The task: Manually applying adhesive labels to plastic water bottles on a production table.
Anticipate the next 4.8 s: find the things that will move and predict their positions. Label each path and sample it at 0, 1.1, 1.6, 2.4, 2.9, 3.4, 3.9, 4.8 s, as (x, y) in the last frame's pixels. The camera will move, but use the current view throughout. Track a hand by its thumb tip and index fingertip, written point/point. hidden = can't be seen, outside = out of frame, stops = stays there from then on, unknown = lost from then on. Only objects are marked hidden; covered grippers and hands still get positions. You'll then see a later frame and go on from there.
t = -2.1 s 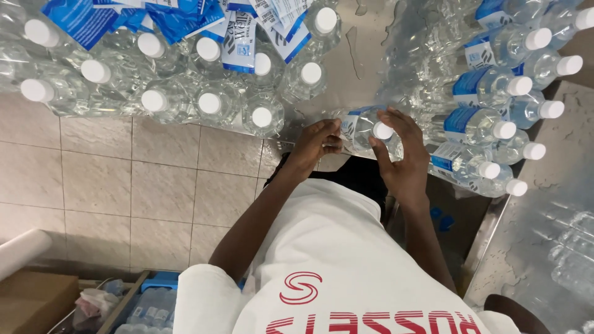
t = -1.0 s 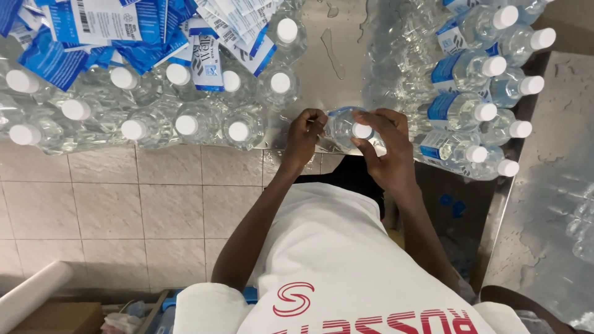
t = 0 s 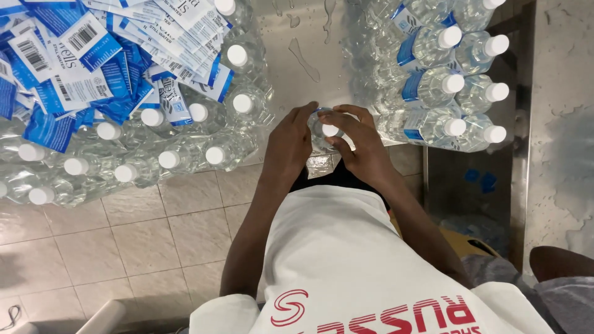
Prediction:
left hand: (306, 127)/(317, 103) (313, 113)/(325, 109) (317, 107)/(340, 105) (304, 126)/(313, 101) (334, 145)/(301, 111) (313, 149)/(299, 119) (302, 142)/(301, 122) (326, 149)/(297, 112)
right hand: (327, 137)/(321, 120) (331, 140)/(315, 129) (331, 140)/(348, 101) (328, 149)/(343, 118) (322, 147)/(335, 112) (319, 151)/(341, 107) (327, 145)/(336, 115) (331, 147)/(350, 118)

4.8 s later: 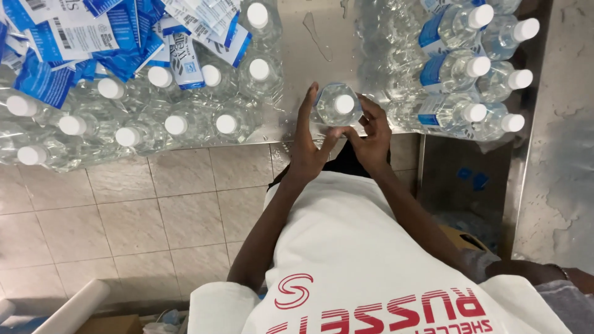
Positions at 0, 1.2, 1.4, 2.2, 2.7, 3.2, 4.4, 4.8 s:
left hand: (339, 128)/(312, 87) (305, 124)/(304, 103) (317, 135)/(301, 107) (328, 123)/(312, 94) (321, 104)/(316, 82) (319, 94)/(328, 78) (330, 124)/(308, 77) (322, 136)/(305, 103)
right hand: (341, 129)/(363, 100) (338, 130)/(353, 92) (335, 132)/(353, 91) (330, 129)/(351, 92) (330, 129)/(354, 84) (328, 130)/(355, 82) (344, 124)/(363, 89) (323, 138)/(344, 82)

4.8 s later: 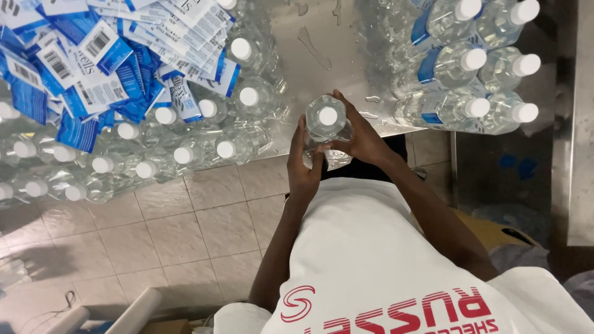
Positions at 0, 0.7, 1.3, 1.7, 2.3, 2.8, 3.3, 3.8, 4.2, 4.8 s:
water bottle with blue label: (326, 118) (306, 127) (312, 116) (308, 119) (308, 130) (318, 127) (336, 123) (335, 125) (329, 107) outside
left hand: (321, 147)/(300, 118) (343, 135)/(303, 90) (315, 121)/(320, 105) (321, 130)/(321, 108) (315, 116)/(318, 110) (332, 158)/(309, 103) (339, 146)/(311, 97) (340, 142)/(314, 98) (344, 116)/(319, 79) outside
right hand: (324, 147)/(337, 90) (325, 136)/(343, 87) (337, 147)/(328, 89) (323, 145)/(330, 90) (318, 147)/(322, 104) (344, 142)/(347, 111) (350, 128)/(352, 124) (360, 120)/(363, 113) (337, 105)/(331, 83) (563, 92)/(582, 60)

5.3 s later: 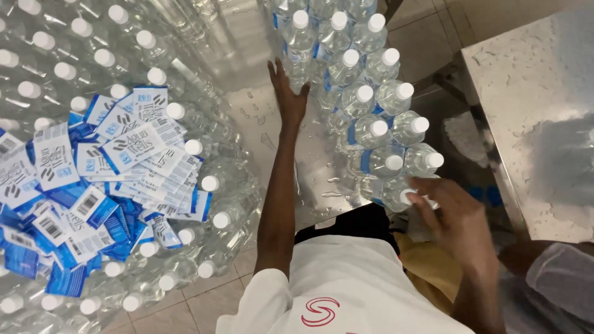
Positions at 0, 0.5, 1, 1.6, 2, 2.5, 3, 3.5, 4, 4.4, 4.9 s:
blue and white label sleeve: hidden hidden hidden hidden hidden hidden hidden (176, 237) (174, 236) (152, 274) (279, 238)
pile of blue and white labels: (97, 186) (97, 186) (97, 186) (91, 177) (97, 172) (81, 175) (54, 189) (54, 202) (50, 199) stops
left hand: (309, 81)/(275, 58) (311, 236)/(311, 219) (206, 322)/(204, 313) (184, 200)/(194, 157) (196, 185)/(199, 148) (147, 178)/(157, 142) (73, 207)/(77, 162) (120, 236)/(93, 195) (170, 237)/(126, 237) (144, 278)/(133, 278) (242, 244)/(265, 242)
right hand: (412, 201)/(411, 187) (210, 34)/outside (165, 36)/outside (274, 167)/(286, 133) (277, 173)/(288, 135) (278, 175)/(289, 137) (276, 174)/(288, 136) (276, 174)/(287, 135) (277, 176)/(289, 133) (312, 205)/(320, 173) (284, 222)/(291, 227)

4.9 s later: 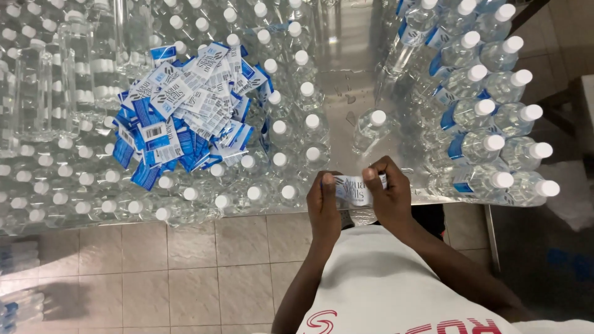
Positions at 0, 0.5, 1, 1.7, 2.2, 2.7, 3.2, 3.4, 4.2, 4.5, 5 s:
blue and white label sleeve: (355, 189) (369, 185) (366, 183) (372, 183) (364, 184) (382, 199) (388, 207) (388, 210) (381, 184) (372, 116) (380, 109)
left hand: (328, 176)/(345, 183) (368, 160)/(369, 194) (348, 145)/(358, 172) (360, 172)/(364, 158) (352, 161)/(355, 159) (383, 173)/(375, 192) (389, 192)/(391, 184) (389, 192)/(389, 186) (385, 188)/(376, 176) (376, 129)/(368, 124) (370, 105)/(377, 105)
right hand: (368, 170)/(370, 180) (354, 206)/(374, 216) (369, 192)/(380, 173) (380, 183)/(381, 187) (383, 185)/(381, 179) (396, 187)/(394, 185) (405, 189)/(403, 190) (404, 200)/(402, 195) (394, 189)/(390, 182) (399, 124)/(387, 123) (385, 122)/(387, 119)

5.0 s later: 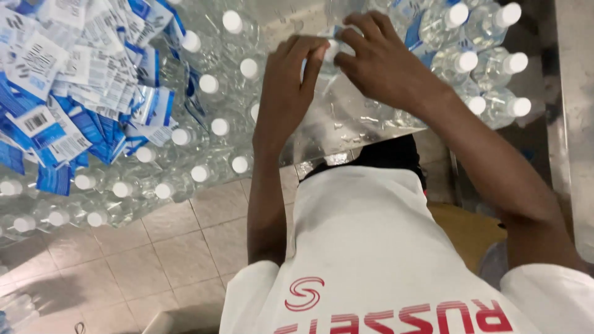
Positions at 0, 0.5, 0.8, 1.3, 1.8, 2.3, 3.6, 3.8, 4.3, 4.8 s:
clear water bottle with white cap: (329, 58) (329, 58) (329, 58) (329, 58) (329, 63) (328, 62) (327, 63) (325, 64) (326, 67) (339, 99)
blue and white label sleeve: (334, 48) (326, 72) (327, 59) (339, 58) (329, 58) (330, 54) (329, 55) (325, 58) (326, 60) (342, 93)
left hand: (320, 51)/(330, 47) (331, 253)/(339, 254) (362, 278)/(371, 280) (386, 193)/(403, 188) (316, 69)/(309, 26) (308, 46)/(311, 27) (320, 37)/(323, 26) (319, 38)/(322, 29) (320, 67)/(296, 37) (346, 117)/(328, 105)
right hand: (343, 64)/(344, 60) (342, 78)/(357, 65) (325, 83)/(342, 56) (337, 96)/(376, 38) (322, 86)/(361, 18) (325, 79)/(342, 34) (326, 59)/(340, 42) (322, 60)/(339, 45) (316, 96)/(331, 50) (339, 134)/(358, 72)

